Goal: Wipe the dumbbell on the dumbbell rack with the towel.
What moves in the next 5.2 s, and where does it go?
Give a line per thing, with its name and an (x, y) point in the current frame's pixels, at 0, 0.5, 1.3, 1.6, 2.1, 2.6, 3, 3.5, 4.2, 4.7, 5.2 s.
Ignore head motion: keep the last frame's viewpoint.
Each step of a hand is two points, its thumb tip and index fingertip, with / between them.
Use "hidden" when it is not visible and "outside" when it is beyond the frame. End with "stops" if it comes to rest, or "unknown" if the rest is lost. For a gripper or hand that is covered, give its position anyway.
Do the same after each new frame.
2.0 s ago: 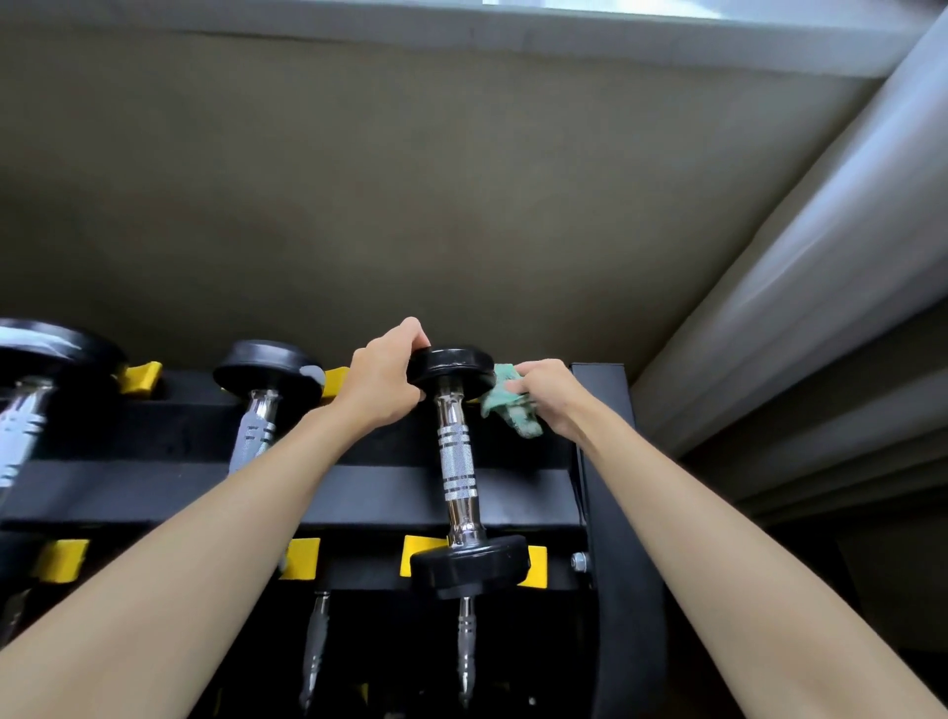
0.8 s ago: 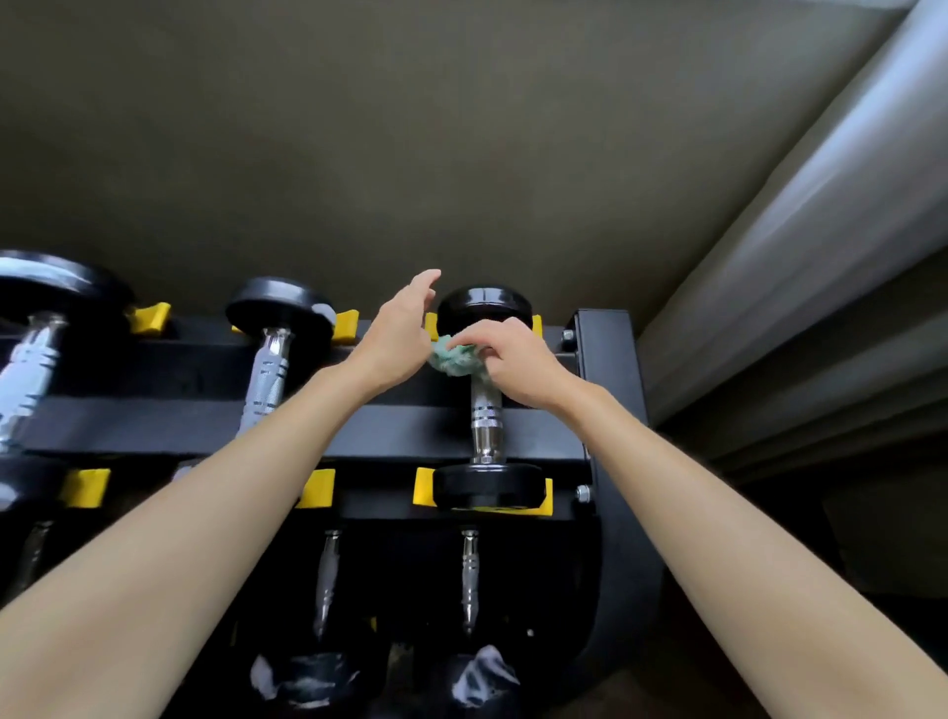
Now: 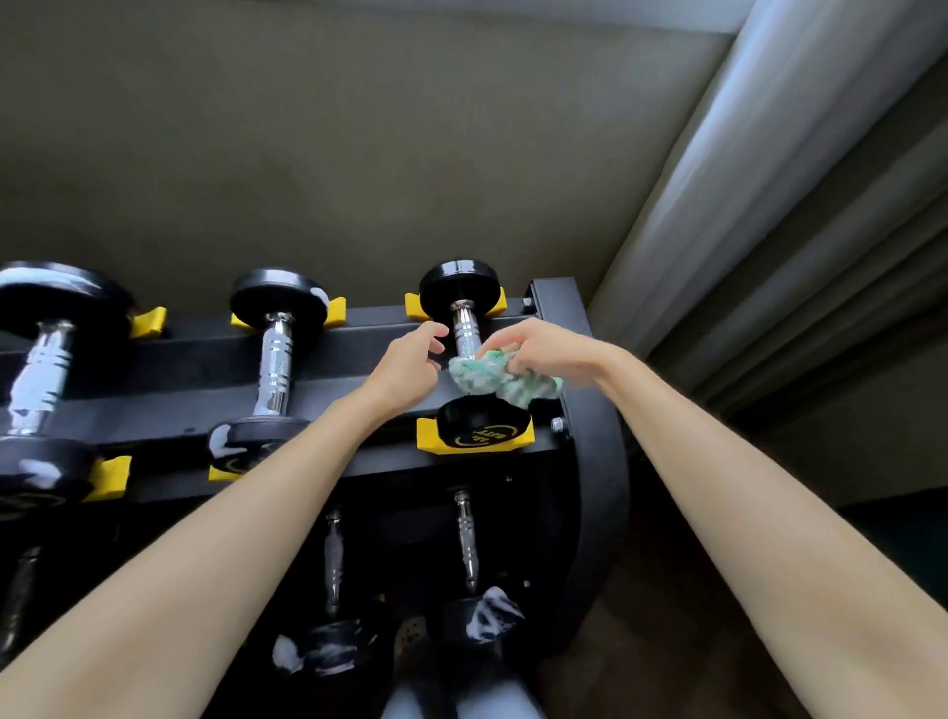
green towel: (501, 378) (548, 395) (475, 516) (530, 380) (525, 377) (492, 378) (418, 387) (388, 412) (359, 446) (333, 439) (307, 456)
small black dumbbell with chrome handle: (274, 369) (274, 369) (274, 369) (274, 369) (274, 369) (274, 369) (274, 369) (274, 369) (280, 362) (250, 364) (234, 365)
left hand: (418, 362)/(445, 328) (421, 386)/(442, 356) (361, 440)/(381, 400) (376, 420)/(393, 382) (427, 365)/(446, 343) (399, 360)/(417, 342) (361, 342)/(380, 322) (257, 367)/(280, 336) (275, 457)/(276, 384) (217, 446)/(212, 420) (196, 449)/(189, 417)
right hand: (521, 367)/(477, 364) (567, 382)/(530, 370) (483, 493)/(446, 502) (551, 367)/(523, 349) (524, 358)/(525, 356) (468, 356)/(481, 353) (415, 360)/(420, 370) (407, 390)/(393, 372) (371, 438)/(360, 414) (340, 425)/(344, 409) (307, 446)/(305, 422)

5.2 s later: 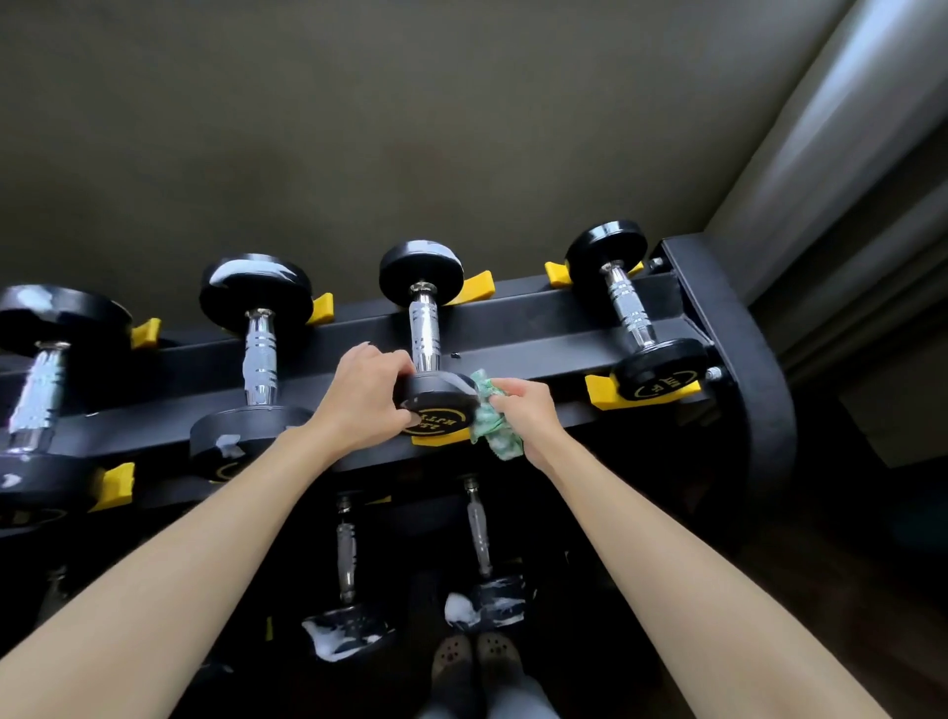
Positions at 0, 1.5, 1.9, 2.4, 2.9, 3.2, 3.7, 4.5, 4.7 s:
green towel: (493, 417) (399, 407) (482, 426) (524, 372) (478, 353) (496, 339) (516, 290) (513, 271) (495, 280)
small black dumbbell with chrome handle: (425, 335) (457, 338) stops
left hand: (420, 410)/(411, 381) (340, 407)/(355, 356) (345, 418)/(370, 369) (432, 343)/(454, 343) (444, 309)/(451, 299) (453, 294)/(487, 307) (499, 253)/(509, 265) (495, 286)/(510, 305) (477, 258)/(466, 236)
right hand: (495, 406)/(484, 386) (393, 390)/(391, 394) (468, 405)/(470, 424) (537, 343)/(497, 334) (502, 361)/(481, 306) (515, 358)/(510, 312) (546, 301)/(523, 271) (520, 262)/(497, 256) (516, 275)/(495, 245)

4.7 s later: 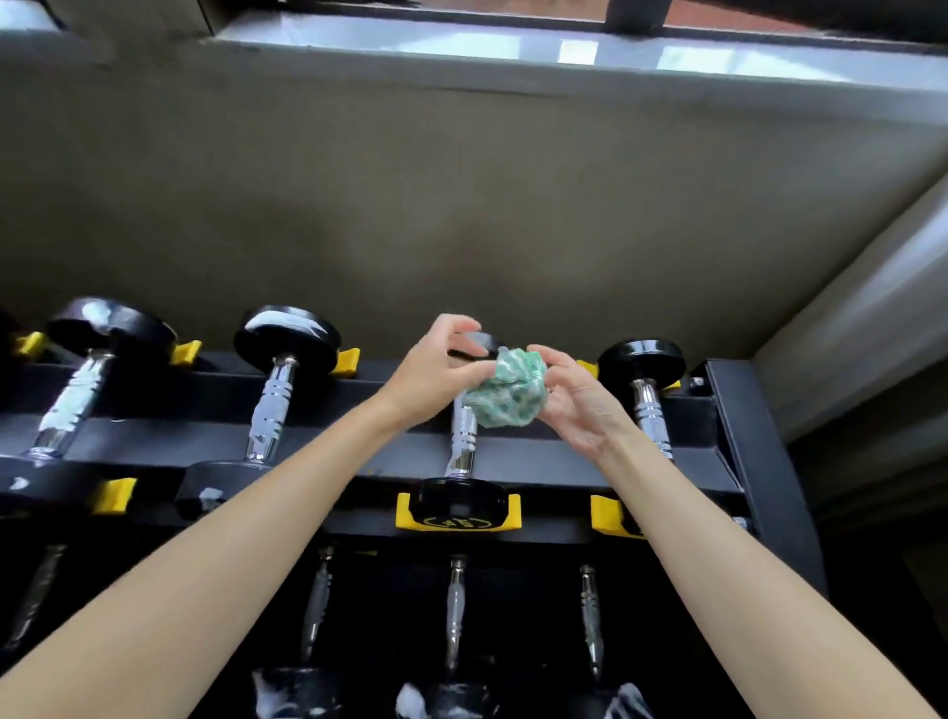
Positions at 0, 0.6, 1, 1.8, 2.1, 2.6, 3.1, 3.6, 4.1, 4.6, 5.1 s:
green towel: (508, 388) (502, 361) (499, 377) (475, 388) (475, 412) (481, 471) (496, 476) (529, 466) (525, 425) (556, 440) (533, 491)
left hand: (491, 366)/(487, 341) (450, 332)/(458, 337) (447, 374)/(449, 342) (423, 390)/(441, 386) (417, 413)/(434, 420) (407, 468)/(418, 465) (417, 461)/(413, 471) (443, 458)/(453, 452) (488, 371)/(489, 367) (513, 455)/(556, 462) (465, 509)/(467, 479)
right hand: (531, 386)/(518, 350) (525, 389)/(521, 356) (532, 392)/(528, 360) (494, 403)/(487, 379) (500, 434)/(479, 404) (518, 482)/(481, 477) (527, 488)/(506, 490) (555, 469)/(539, 455) (543, 438)/(514, 430) (560, 432)/(538, 416) (533, 487)/(541, 466)

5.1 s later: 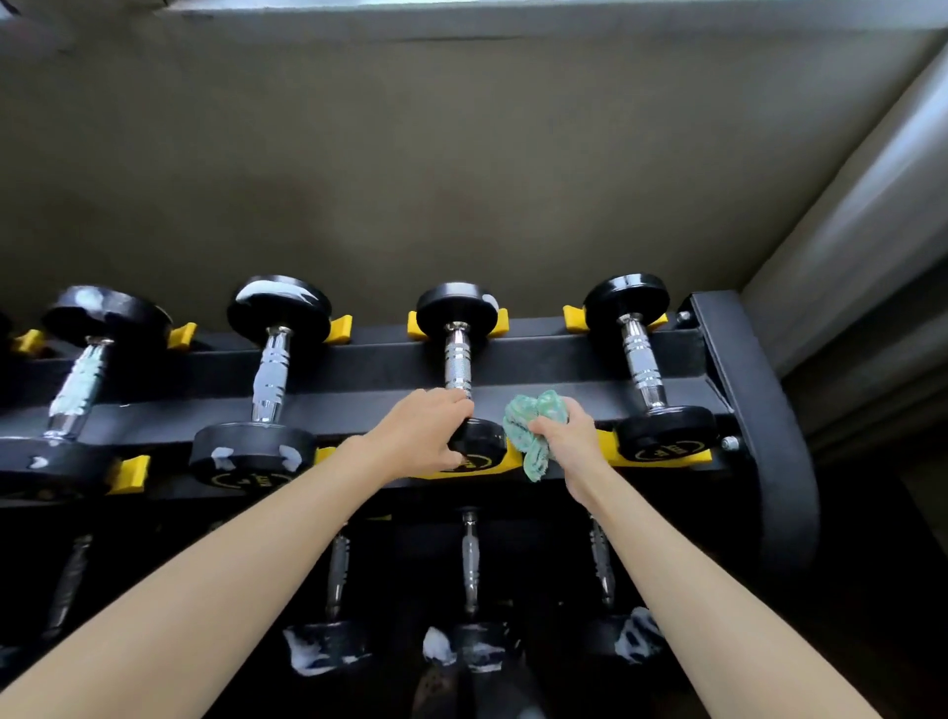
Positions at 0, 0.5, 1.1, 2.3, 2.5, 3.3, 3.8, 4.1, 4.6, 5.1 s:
green towel: (532, 427) (498, 449) (493, 417) (485, 409) (516, 392) (498, 305) (497, 321) (483, 283) (486, 303) (535, 299)
small black dumbbell with chrome handle: (458, 371) (438, 371) (458, 374) (458, 374) (458, 374) (434, 376) (455, 378) (457, 376) (456, 378) (444, 376)
left hand: (466, 446)/(466, 420) (418, 451)/(425, 421) (388, 404)/(419, 392) (405, 374)/(430, 367) (420, 350)/(430, 340) (420, 313)/(416, 285) (444, 314)/(442, 288) (444, 310)/(448, 287) (437, 321)/(445, 291) (448, 310)/(457, 287)
right hand: (531, 423)/(537, 404) (492, 453)/(494, 427) (489, 415)/(487, 389) (497, 429)/(465, 402) (521, 402)/(497, 372) (501, 304)/(500, 278) (499, 321)/(504, 297) (482, 294)/(477, 267) (490, 294)/(468, 279) (532, 302)/(524, 280)

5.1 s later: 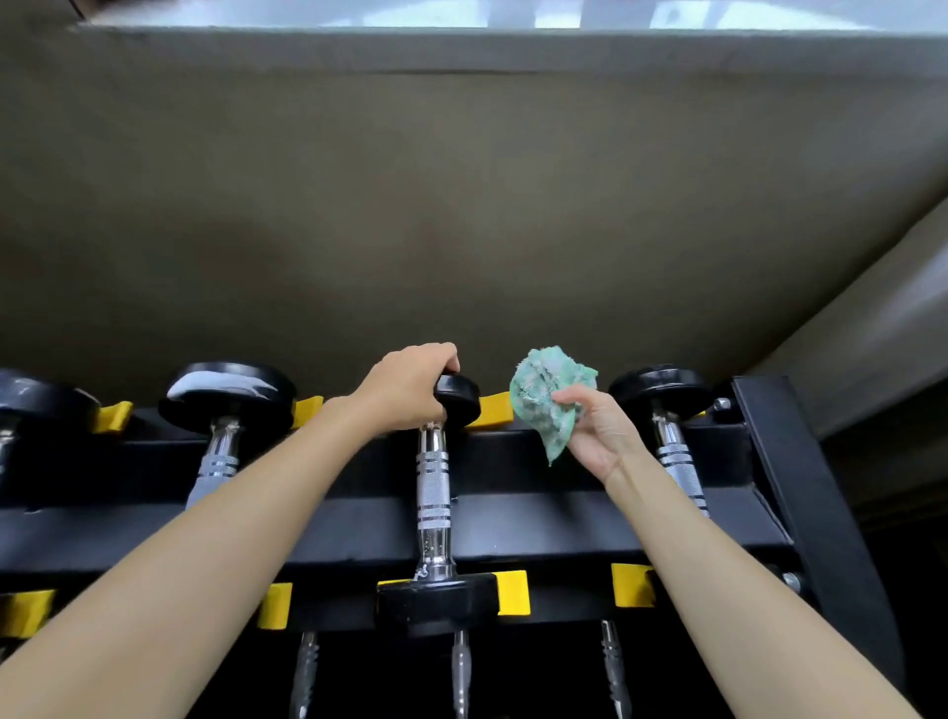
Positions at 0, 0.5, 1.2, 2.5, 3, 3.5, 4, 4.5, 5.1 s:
green towel: (548, 394) (492, 372) (495, 376) (375, 542) (439, 504) (333, 555) (244, 634) (94, 664) outside
small black dumbbell with chrome handle: (432, 494) (410, 495) (432, 494) (448, 493) stops
left hand: (439, 407)/(452, 378) (389, 424)/(386, 384) (417, 417)/(422, 377) (323, 477)/(294, 397) (251, 502)/(279, 444) (54, 597)/(139, 572) (66, 602)/(132, 594) outside/(112, 584) outside
right hand: (544, 400)/(534, 367) (491, 375)/(503, 345) (484, 378)/(495, 360) (388, 572)/(398, 539) (450, 483)/(415, 466) (312, 566)/(359, 527) (220, 641)/(254, 605) (65, 684)/(85, 641) outside

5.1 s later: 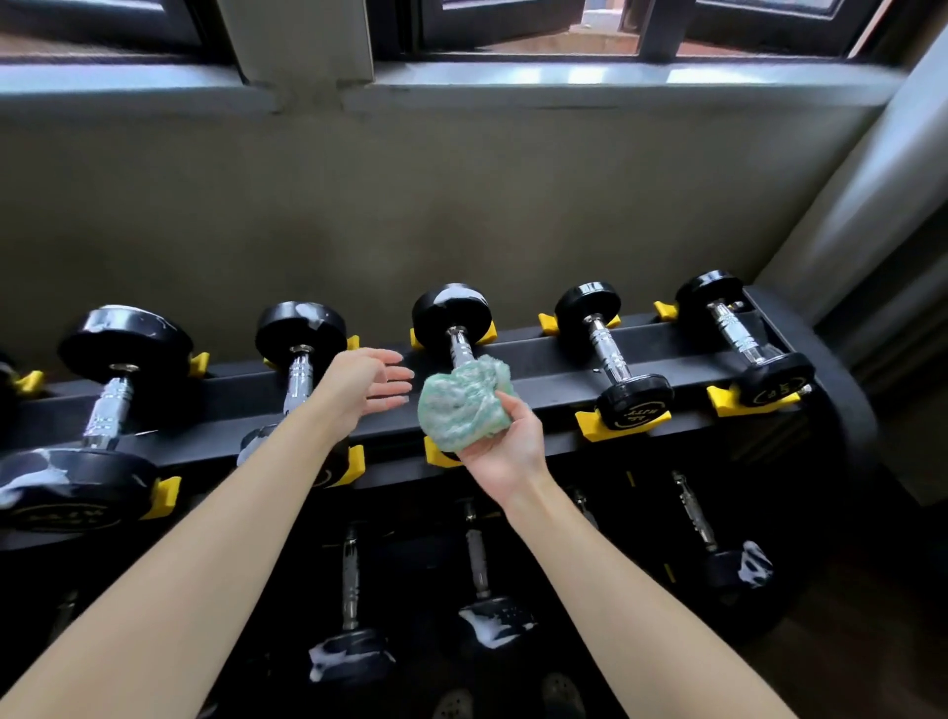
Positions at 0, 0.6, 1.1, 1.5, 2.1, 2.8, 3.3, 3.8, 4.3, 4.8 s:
green towel: (464, 405) (520, 317) (542, 292) (506, 316) (488, 286) (429, 333) (481, 326) (464, 326) (451, 314) (449, 343)
left hand: (379, 385)/(401, 364) (484, 298)/(503, 294) (510, 292)/(533, 298) (427, 328)/(421, 278) (428, 331)/(414, 294) (367, 334)/(373, 301) (456, 319)/(460, 318) (471, 339)/(473, 301) (426, 326)/(434, 308) (426, 362)/(432, 343)
right hand: (488, 391)/(464, 378) (517, 336)/(519, 311) (540, 293)/(528, 288) (502, 310)/(508, 308) (480, 289)/(485, 282) (429, 338)/(430, 334) (486, 312)/(468, 313) (472, 339)/(457, 326) (483, 310)/(477, 309) (478, 339)/(465, 338)

